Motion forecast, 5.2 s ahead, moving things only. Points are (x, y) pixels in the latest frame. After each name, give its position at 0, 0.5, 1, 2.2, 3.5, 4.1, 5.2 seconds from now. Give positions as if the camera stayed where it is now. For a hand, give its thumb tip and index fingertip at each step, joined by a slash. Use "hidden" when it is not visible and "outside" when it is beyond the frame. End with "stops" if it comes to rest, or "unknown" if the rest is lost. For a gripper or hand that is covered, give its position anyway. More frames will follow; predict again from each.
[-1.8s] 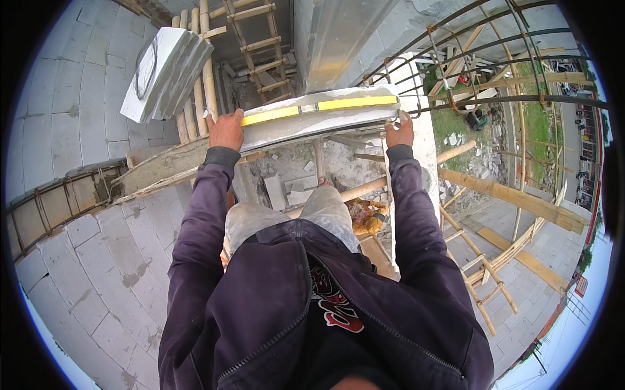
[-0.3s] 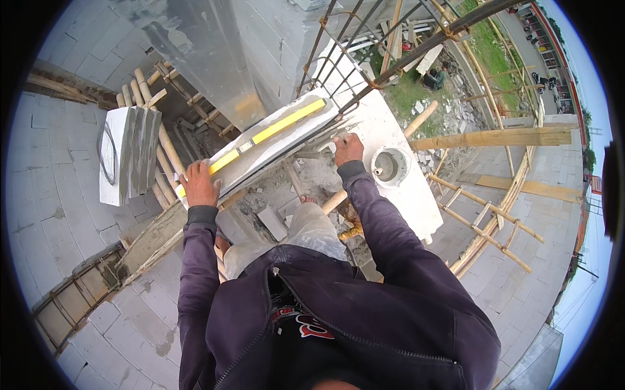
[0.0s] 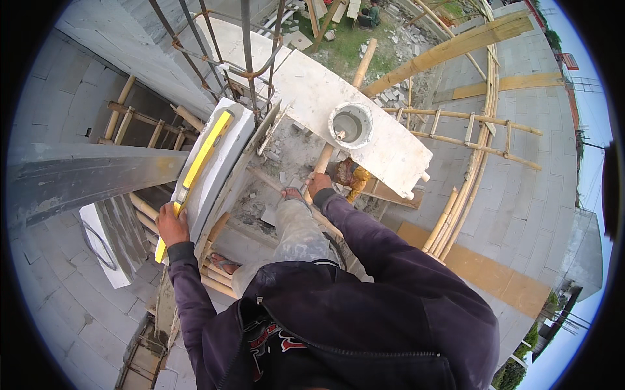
yellow spirit level: (184, 193) (179, 190) (184, 188) (184, 188) (173, 203) (176, 203) (182, 197)
wooden-handled hatchet hammer: hidden hidden hidden hidden (243, 124) (233, 127) (291, 167)
left hand: (185, 211)/(174, 203) (184, 206)/(170, 199) (137, 372)/(134, 381) unknown
right hand: (305, 183)/(311, 181) (311, 168)/(315, 168) (249, 161)/(255, 152) (151, 327)/(150, 314) (251, 142)/(258, 136) (241, 142)/(248, 136) (289, 184)/(294, 177)

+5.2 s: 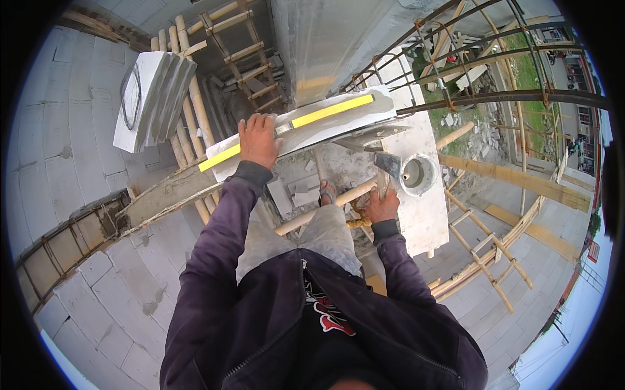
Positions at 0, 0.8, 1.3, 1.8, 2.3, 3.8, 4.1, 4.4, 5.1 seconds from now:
wooden-handled hatchet hammer: (384, 178) (390, 202) (387, 207) (388, 205) (382, 205) (394, 124) (394, 98) stops
left hand: (278, 141)/(274, 118) (255, 153)/(248, 136) (259, 144)/(256, 132) (242, 155)/(236, 133) (219, 159)/(213, 148) stops
right hand: (374, 190)/(379, 187) (377, 211)/(382, 204) (374, 212)/(379, 212) (374, 213)/(380, 211) (369, 212)/(375, 209) (378, 134)/(385, 133) (378, 113)/(388, 106) stops

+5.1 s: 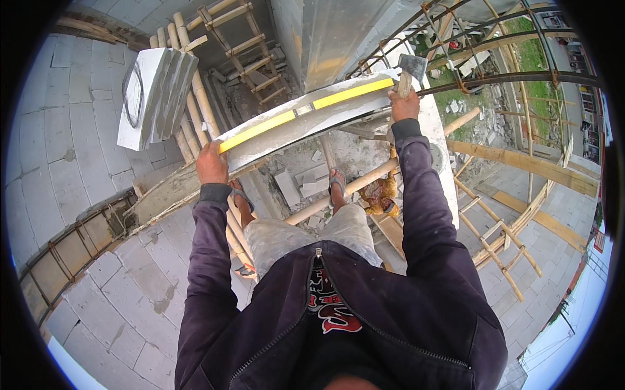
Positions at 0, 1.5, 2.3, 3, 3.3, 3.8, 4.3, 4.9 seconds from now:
wooden-handled hatchet hammer: (406, 80) (407, 81) (319, 182) (286, 188) (280, 197) (269, 188) (275, 191) (269, 182)
left hand: (224, 151)/(220, 142) (225, 152)/(221, 142) (259, 177)/(225, 149) (258, 165)/(232, 137) (255, 167)/(232, 137) (255, 166)/(229, 137) (258, 165)/(230, 137) (262, 168)/(231, 137)
right hand: (387, 93)/(395, 88) (389, 94)/(395, 89) (306, 196)/(309, 193) (275, 197)/(283, 193) (276, 203)/(273, 190) (269, 197)/(267, 187) (274, 199)/(273, 189) (271, 194)/(269, 179)

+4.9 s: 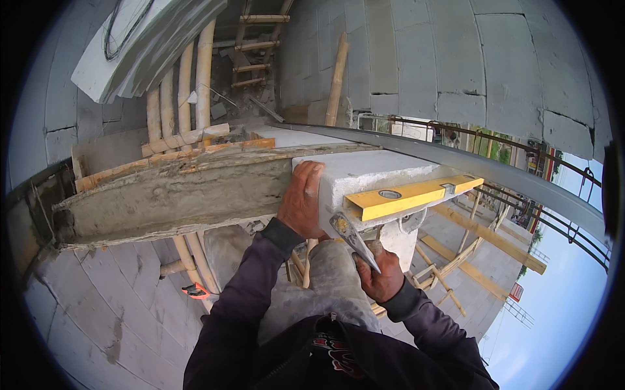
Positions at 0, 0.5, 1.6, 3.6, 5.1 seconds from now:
yellow spirit level: (441, 191) (441, 191) (422, 168) hidden hidden
white concrete block smeared with mortar: (376, 182) (376, 182) (376, 182) (376, 182) (402, 152)
wooden-handled hatchet hammer: (358, 247) (381, 257) (413, 245) (368, 244) (404, 183)
left hand: (334, 218)/(318, 164) (302, 209)/(290, 169) (400, 177)/(409, 158) unknown
right hand: (358, 262)/(361, 244) (386, 274)/(387, 266) (414, 258)/(414, 255) (376, 270)/(375, 260) (430, 190)/(428, 186)

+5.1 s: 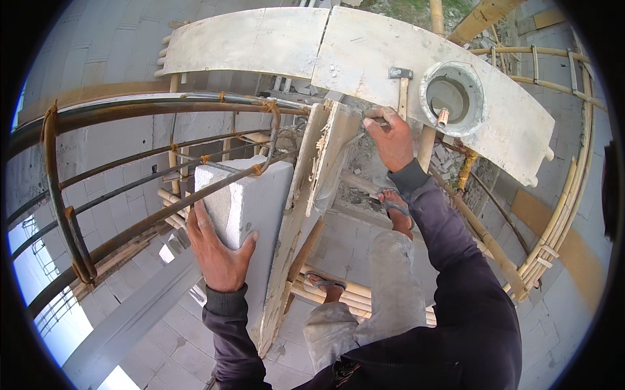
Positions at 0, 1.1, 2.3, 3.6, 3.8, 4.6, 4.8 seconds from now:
white concrete block smeared with mortar: (249, 219) (257, 250) (242, 298) (251, 307) stops
left hand: (252, 238)/(197, 198) (264, 303)/(217, 283) (243, 333)/(208, 318) (250, 339)/(219, 323) (248, 340)/(218, 324) stops
right hand: (365, 125)/(367, 115) (286, 213)/(217, 188) (260, 303)/(210, 294) (254, 268)/(258, 260) (288, 184)/(294, 172) (289, 177)/(292, 160) (297, 175)/(290, 166)

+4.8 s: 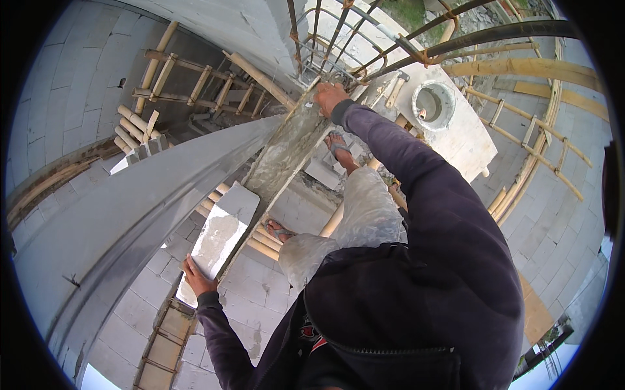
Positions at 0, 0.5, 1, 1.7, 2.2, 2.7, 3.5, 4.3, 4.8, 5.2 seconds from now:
right hand: (323, 111)/(318, 102) (323, 107)/(312, 101) (325, 105)/(325, 93) (317, 102)/(321, 94) (320, 103)/(321, 99) (318, 110)/(324, 103) (323, 104)/(323, 101) (312, 104)/(322, 94) (308, 107)/(318, 98) (317, 109)/(321, 102)

